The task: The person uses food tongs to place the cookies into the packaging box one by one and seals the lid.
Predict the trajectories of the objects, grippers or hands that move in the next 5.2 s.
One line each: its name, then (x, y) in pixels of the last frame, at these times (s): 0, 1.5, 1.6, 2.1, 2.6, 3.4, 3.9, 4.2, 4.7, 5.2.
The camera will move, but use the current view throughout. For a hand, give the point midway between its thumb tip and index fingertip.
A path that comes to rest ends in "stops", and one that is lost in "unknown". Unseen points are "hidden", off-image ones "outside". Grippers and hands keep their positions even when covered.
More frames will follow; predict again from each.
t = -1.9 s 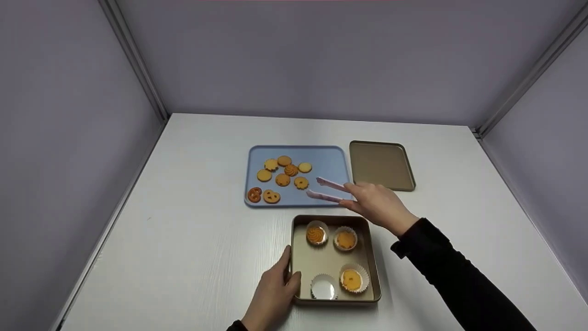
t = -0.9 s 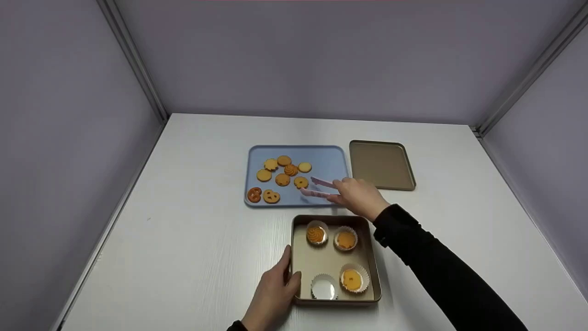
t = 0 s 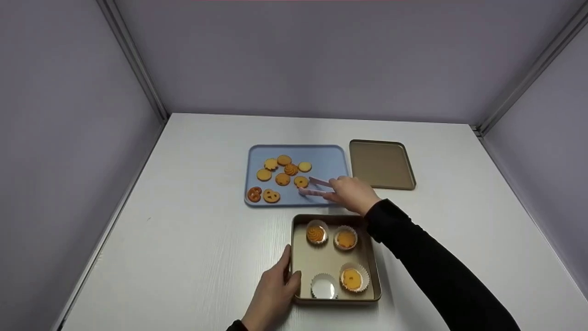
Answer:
pink food tongs: (330, 189) (323, 188) (322, 188) (327, 188) (333, 188) (342, 189) (346, 192) (349, 194) (352, 199) (354, 204)
round golden cookie with center hole: (301, 182) (301, 183) (301, 183) (305, 183) (309, 182) (315, 182) (317, 183) (320, 185) (321, 189) (321, 193)
right hand: (328, 195) (321, 192) (321, 192) (326, 192) (332, 191) (340, 194) (344, 196) (348, 198) (352, 204) (354, 208)

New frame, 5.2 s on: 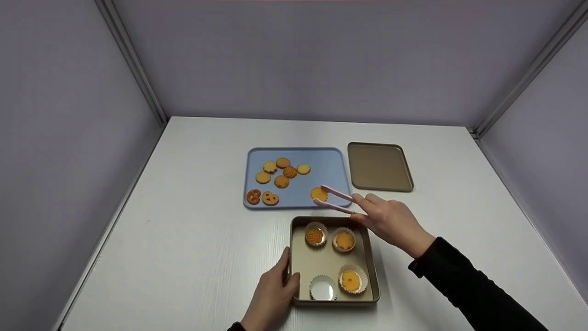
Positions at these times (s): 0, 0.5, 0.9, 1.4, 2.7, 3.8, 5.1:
pink food tongs: (352, 206) (354, 210) (357, 215) (361, 222) (364, 247) (366, 261) (362, 275)
round golden cookie with center hole: (319, 195) (319, 198) (321, 202) (324, 212) (325, 242) (325, 261) (324, 278)
right hand: (352, 210) (354, 214) (358, 217) (361, 225) (364, 250) (365, 265) (361, 277)

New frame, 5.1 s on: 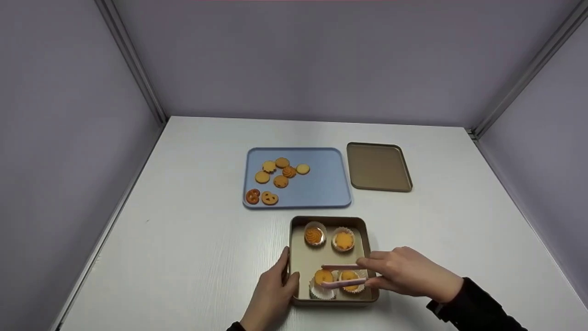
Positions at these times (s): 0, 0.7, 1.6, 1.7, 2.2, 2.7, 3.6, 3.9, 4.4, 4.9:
pink food tongs: (361, 275) (361, 276) (360, 275) (360, 275) (362, 274) (363, 272) (367, 271) (365, 271) (362, 268) (373, 250)
right hand: (360, 277) (360, 278) (359, 277) (358, 277) (361, 275) (361, 275) (366, 274) (365, 274) (361, 269) (372, 252)

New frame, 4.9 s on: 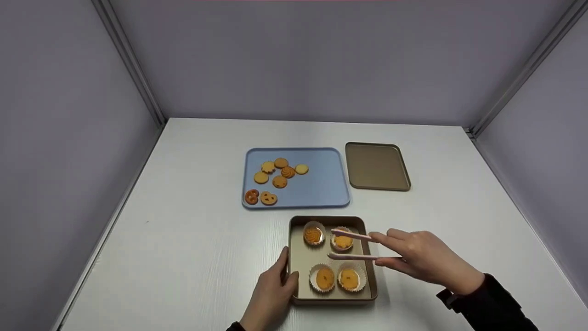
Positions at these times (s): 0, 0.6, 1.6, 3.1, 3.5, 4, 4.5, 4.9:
pink food tongs: (371, 248) (391, 227) (408, 220) (415, 227) stops
right hand: (371, 251) (390, 228) (410, 222) (417, 228) (415, 228) (417, 229) (419, 219) (411, 208)

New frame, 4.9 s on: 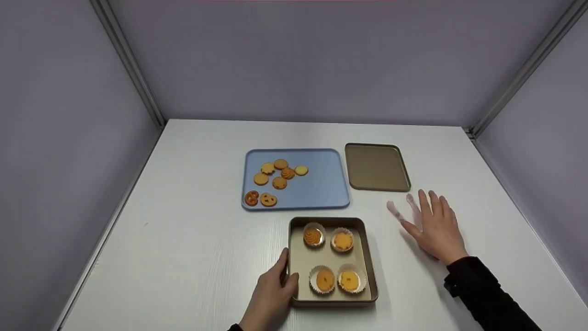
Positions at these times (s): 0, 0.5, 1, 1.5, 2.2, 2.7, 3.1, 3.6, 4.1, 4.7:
square gold tin lid: (378, 167) (378, 167) (378, 167) (378, 167) (378, 171) (377, 173) (378, 168) (381, 149) (391, 148) (379, 161)
right hand: (411, 209) (387, 198) (370, 194) (365, 193) (369, 194) (372, 194) (379, 185) (384, 166) (393, 153) (397, 152)

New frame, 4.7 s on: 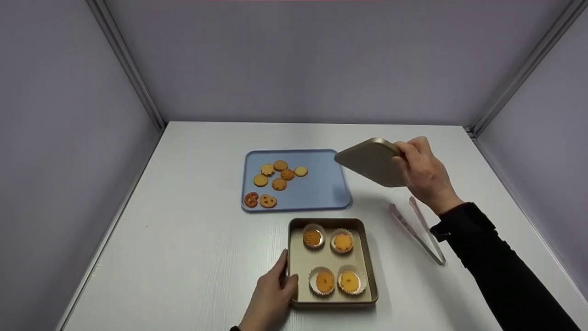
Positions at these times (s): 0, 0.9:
square gold tin lid: (378, 163) (360, 179)
right hand: (395, 153) (382, 163)

